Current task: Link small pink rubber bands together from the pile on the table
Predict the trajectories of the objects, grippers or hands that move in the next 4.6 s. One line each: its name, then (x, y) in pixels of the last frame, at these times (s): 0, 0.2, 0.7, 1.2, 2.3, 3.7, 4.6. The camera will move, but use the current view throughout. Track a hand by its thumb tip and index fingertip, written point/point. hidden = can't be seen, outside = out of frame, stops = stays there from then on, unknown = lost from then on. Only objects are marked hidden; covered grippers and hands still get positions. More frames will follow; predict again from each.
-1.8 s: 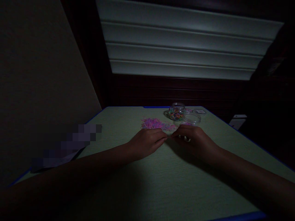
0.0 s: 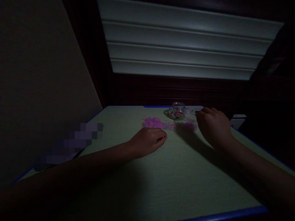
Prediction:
right hand: (200, 116)/(198, 119) (197, 117)/(194, 116) (183, 129)/(179, 130) (183, 133)/(180, 133) (175, 135)/(172, 134) (175, 135)/(172, 136) (176, 133)/(174, 136)

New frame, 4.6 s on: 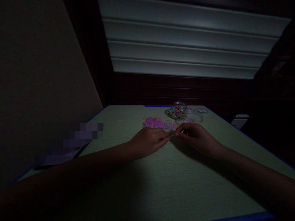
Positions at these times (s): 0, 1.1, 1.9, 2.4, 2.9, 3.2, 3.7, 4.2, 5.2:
small pink rubber band: (172, 136) (172, 135) (171, 135) (171, 136) (172, 136) (173, 135) (173, 135) (173, 135) (194, 116)
right hand: (177, 134)/(175, 137) (177, 137)/(175, 138) (176, 134)/(173, 134) (178, 137)/(174, 138) (179, 137)/(176, 138) (180, 138)/(177, 139) (180, 138)/(177, 138) (181, 136)/(179, 137) (198, 118)/(196, 117)

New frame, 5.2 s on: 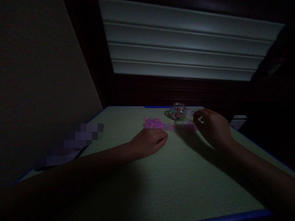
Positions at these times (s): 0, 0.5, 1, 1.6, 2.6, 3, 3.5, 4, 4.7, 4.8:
left hand: (166, 139)/(167, 140) (166, 139)/(167, 140) (166, 139)/(167, 140) (166, 139)/(167, 140) (166, 139)/(168, 140) (166, 139)/(167, 140) (164, 136)/(165, 137) (160, 131)/(161, 133) (167, 134)/(170, 133) (166, 134)/(168, 135)
right hand: (197, 119)/(195, 118) (199, 118)/(198, 119) (188, 123)/(184, 122) (183, 131)/(177, 130) (178, 132)/(179, 133) (178, 131)/(179, 134) (177, 133)/(176, 135) (175, 132)/(172, 134) (175, 134)/(175, 136) (175, 134)/(176, 137)

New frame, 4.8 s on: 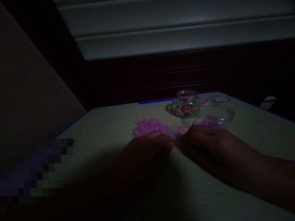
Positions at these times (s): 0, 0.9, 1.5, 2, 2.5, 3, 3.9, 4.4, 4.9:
right hand: (186, 148)/(188, 151) (188, 148)/(186, 148) (188, 149)/(184, 147) (187, 145)/(181, 147) (187, 145)/(183, 150) (188, 148)/(183, 152) (187, 150)/(184, 153) (188, 148)/(179, 141) (186, 151)/(180, 149)

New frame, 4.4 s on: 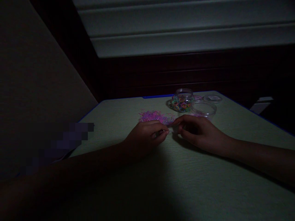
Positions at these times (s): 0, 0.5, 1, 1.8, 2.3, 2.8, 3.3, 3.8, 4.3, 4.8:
small pink rubber band: (170, 130) (171, 130) (171, 131) (170, 131) (176, 133) (191, 104) hidden hidden hidden hidden
right hand: (179, 132)/(174, 128) (177, 133)/(174, 134) (177, 133)/(174, 135) (178, 132)/(174, 134) (179, 143)/(177, 142) (200, 111)/(197, 112) (209, 110)/(204, 109) (187, 134)/(183, 131) (195, 130)/(186, 129) (196, 130)/(188, 130)

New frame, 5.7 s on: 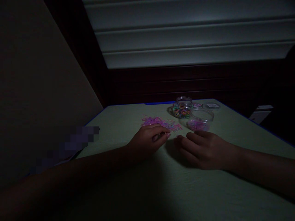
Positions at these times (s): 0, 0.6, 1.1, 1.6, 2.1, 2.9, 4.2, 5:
left hand: (168, 135)/(171, 134) (172, 143)/(174, 142) (172, 144)/(174, 145) (169, 140)/(171, 141) (171, 143)/(174, 143) (169, 139)/(172, 140) stops
right hand: (185, 150)/(179, 147) (183, 154)/(178, 151) (183, 156)/(176, 151) (183, 145)/(177, 140) (175, 148)/(172, 142) (178, 143)/(175, 146) (184, 143)/(179, 140) (181, 140)/(179, 140)

